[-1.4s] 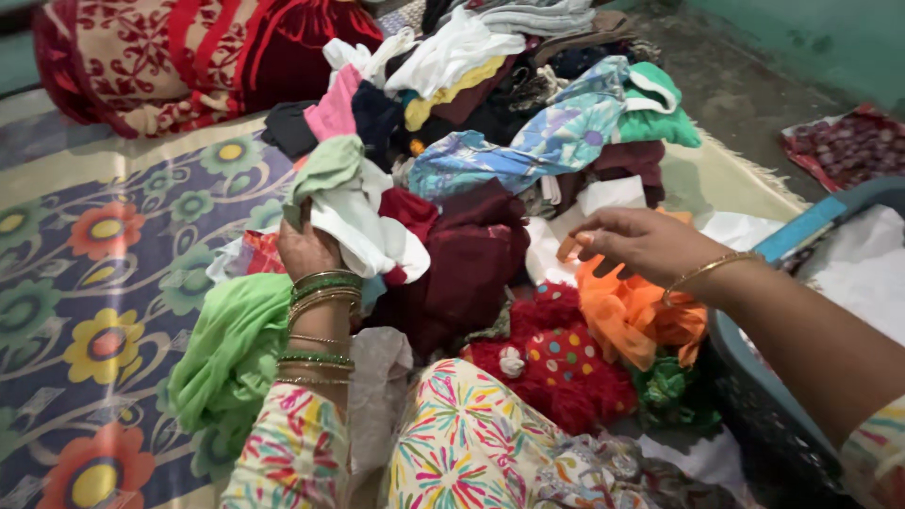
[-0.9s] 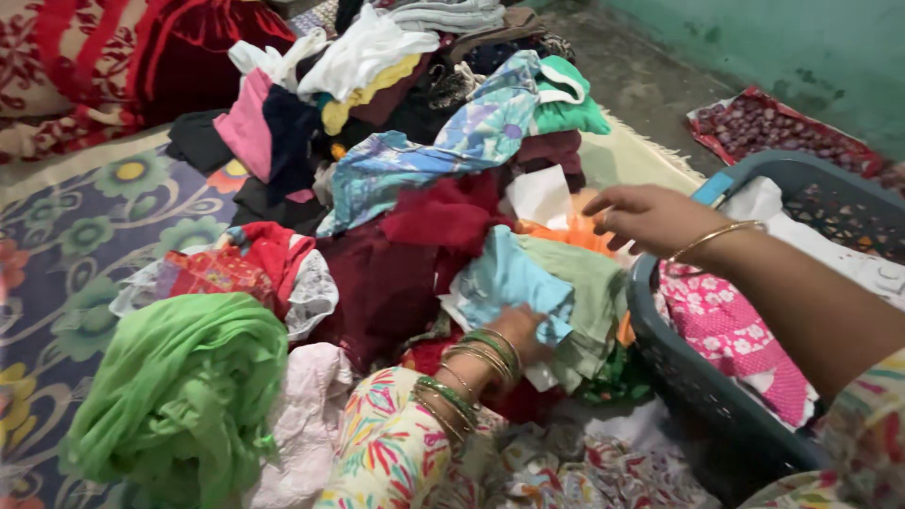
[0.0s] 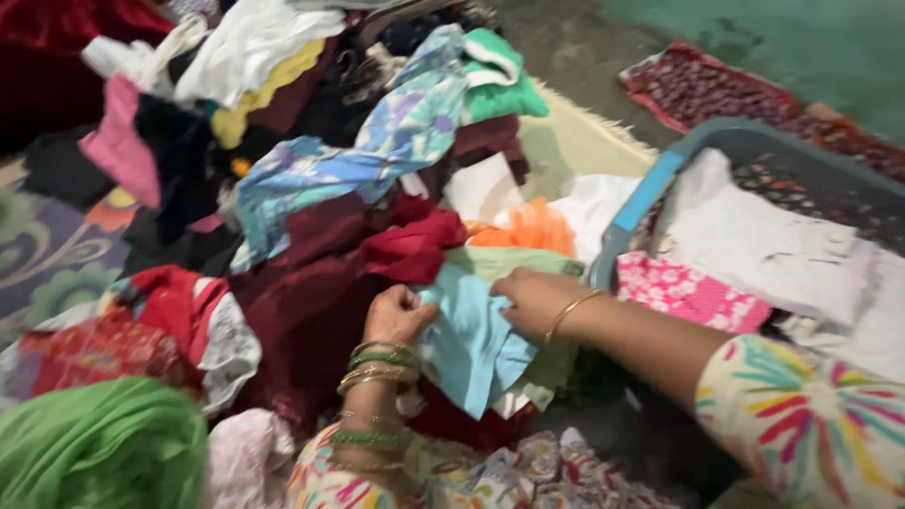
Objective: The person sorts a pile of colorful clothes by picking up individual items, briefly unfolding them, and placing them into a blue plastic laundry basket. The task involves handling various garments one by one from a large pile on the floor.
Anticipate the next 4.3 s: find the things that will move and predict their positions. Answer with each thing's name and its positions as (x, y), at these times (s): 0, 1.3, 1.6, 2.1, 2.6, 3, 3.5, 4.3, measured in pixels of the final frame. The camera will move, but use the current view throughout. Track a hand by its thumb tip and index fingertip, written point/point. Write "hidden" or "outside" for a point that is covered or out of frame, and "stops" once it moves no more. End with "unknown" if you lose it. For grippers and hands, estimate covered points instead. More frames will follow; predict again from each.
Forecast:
light blue small garment: (474, 339) (484, 328) (603, 230) (901, 290) outside outside outside (834, 304)
white buttoned garment: (764, 247) (764, 247) (764, 247) (764, 247) (764, 247) (800, 198) (805, 219) (822, 223)
red patterned garment with gold fringe: hidden hidden hidden hidden hidden (816, 255) (816, 255) (828, 276)
left hand: (433, 309)/(414, 310) (445, 303)/(449, 280) (555, 246)/(539, 196) (893, 236)/(881, 205) (801, 334)/(835, 285) (712, 232)/(703, 218) (711, 241)/(729, 221) (728, 243)/(750, 217)
right hand: (506, 316)/(493, 287) (490, 278)/(494, 259) (706, 163)/(684, 161) outside outside outside outside (881, 287)/(866, 284)

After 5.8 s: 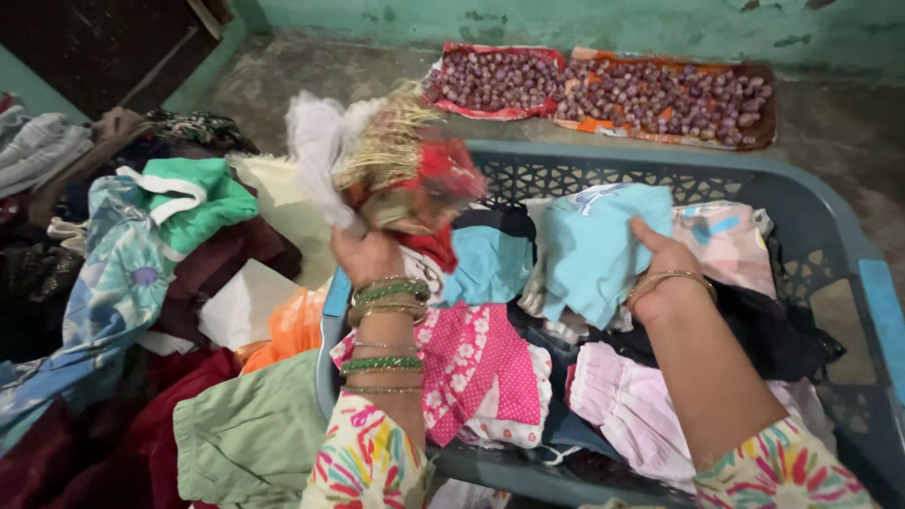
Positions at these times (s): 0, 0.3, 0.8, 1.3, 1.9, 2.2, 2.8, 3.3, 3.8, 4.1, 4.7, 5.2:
light blue small garment: (597, 247) (545, 145) (468, 247) hidden hidden hidden hidden hidden hidden hidden hidden hidden
pale green shorts: (252, 431) (252, 431) (252, 431) (252, 431) (252, 431) (280, 423) (261, 441) (488, 271) (641, 256) (651, 230) (695, 232) (671, 244)
white buttoned garment: (322, 156) (190, 288) (246, 184) (475, 227) (482, 237) (482, 237) (482, 237) (482, 237) (482, 237) (482, 237) (493, 229) (477, 236)
red patterned garment with gold fringe: (417, 177) (246, 200) (352, 161) hidden hidden hidden (556, 295) stops
pink floral polka-dot garment: (474, 368) (474, 368) (474, 368) (474, 368) (474, 368) (474, 368) (474, 368) (474, 368) (474, 368) (474, 368) (474, 368) (447, 348)
left hand: (377, 212)/(365, 191) (283, 236)/(259, 234) (365, 213)/(316, 185) (454, 257)/(452, 208) (301, 318)/(299, 292) (289, 422)/(276, 422) (178, 425)/(162, 424) (413, 232)/(385, 170) (488, 220)/(476, 217) (461, 296)/(464, 228) (501, 283)/(478, 222) (443, 339)/(456, 310)
right hand: (630, 218)/(622, 216) (544, 195)/(557, 158) (501, 232)/(490, 224) (507, 257)/(515, 216) (463, 301)/(471, 282) (308, 374)/(319, 359) (293, 341)/(279, 300) (520, 259)/(492, 198) (667, 193)/(653, 198) (690, 173)/(677, 176) (743, 174)/(733, 167) (714, 181)/(699, 178)

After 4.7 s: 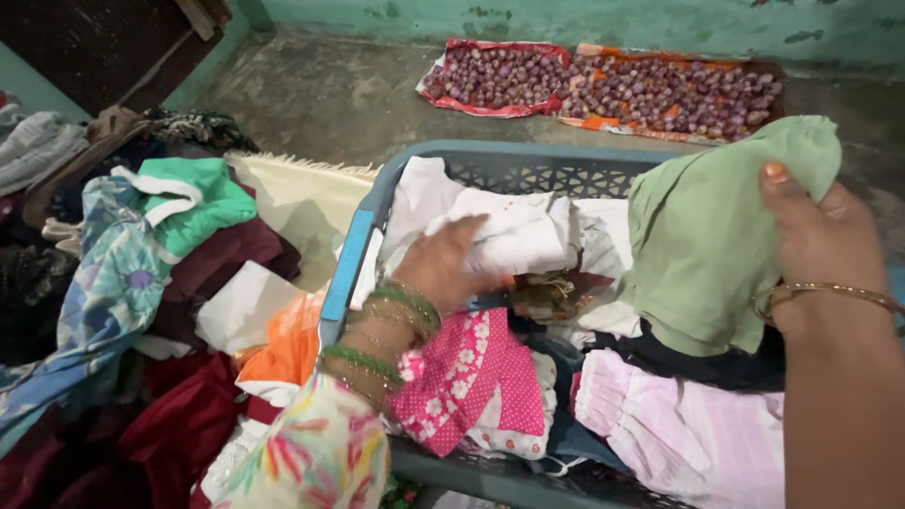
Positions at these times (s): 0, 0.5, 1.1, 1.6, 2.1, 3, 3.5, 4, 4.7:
pale green shorts: (714, 233) (689, 247) (831, 243) outside (729, 241) (536, 221) (527, 214) (539, 156) (821, 168)
pink floral polka-dot garment: (467, 379) (455, 351) (477, 369) (491, 359) stops
pale pink garment with blue print: (704, 252) (704, 252) (704, 252) (704, 252) (693, 245) (674, 234) (717, 231) (721, 242) (721, 242)
black folded garment: (700, 365) (700, 365) (700, 365) (700, 365) (700, 365) (823, 332) (684, 332) stops
left hand: (510, 284)/(486, 221) (449, 342)/(462, 312) (504, 360)/(503, 306) (630, 310)/(603, 266) (643, 247)/(643, 206) (479, 199)/(507, 177) (458, 192)/(489, 165) (536, 266)/(554, 212) (546, 292)/(533, 219)
right hand: (766, 173)/(754, 166) (736, 181)/(719, 177) outside/(894, 139) outside (719, 246)/(692, 211) (644, 282)/(646, 265) (766, 250)/(764, 218) (608, 224)/(615, 162) (808, 186)/(818, 152)

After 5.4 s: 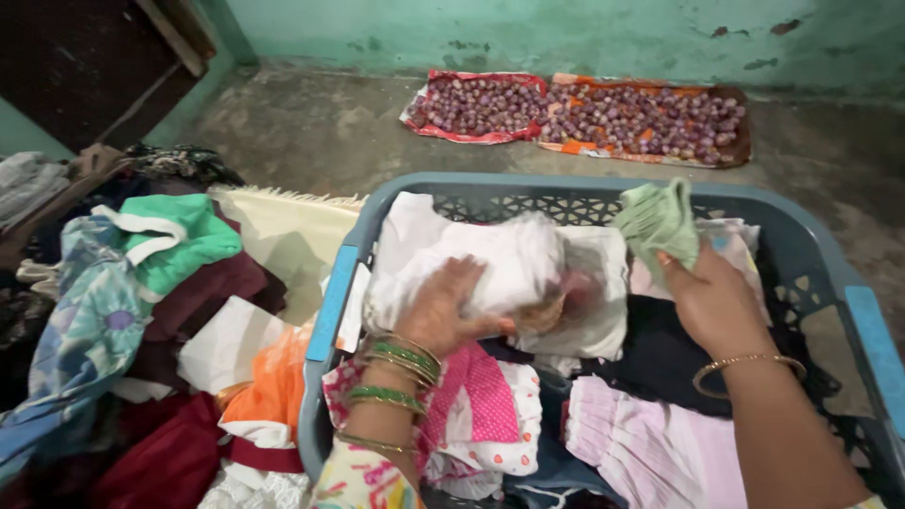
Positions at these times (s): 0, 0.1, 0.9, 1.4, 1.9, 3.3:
pale green shorts: (659, 226) (673, 224) (551, 231) (577, 227) (542, 241) (561, 249)
white buttoned garment: (474, 262) (478, 269) (481, 245) (519, 235) (484, 279) (485, 270)
red patterned garment with gold fringe: (554, 300) (563, 324) (563, 324) (477, 244) (425, 251) (442, 247)
left hand: (496, 307)/(467, 268) (482, 296)/(466, 275) (521, 306)/(498, 292) (521, 299)/(483, 271) (460, 274)/(428, 284) (484, 287)/(435, 282)
right hand: (661, 258)/(667, 232) (667, 247)/(673, 226) (545, 263)/(547, 259) (571, 257)/(570, 261) (547, 260)/(548, 257) (567, 262)/(565, 260)

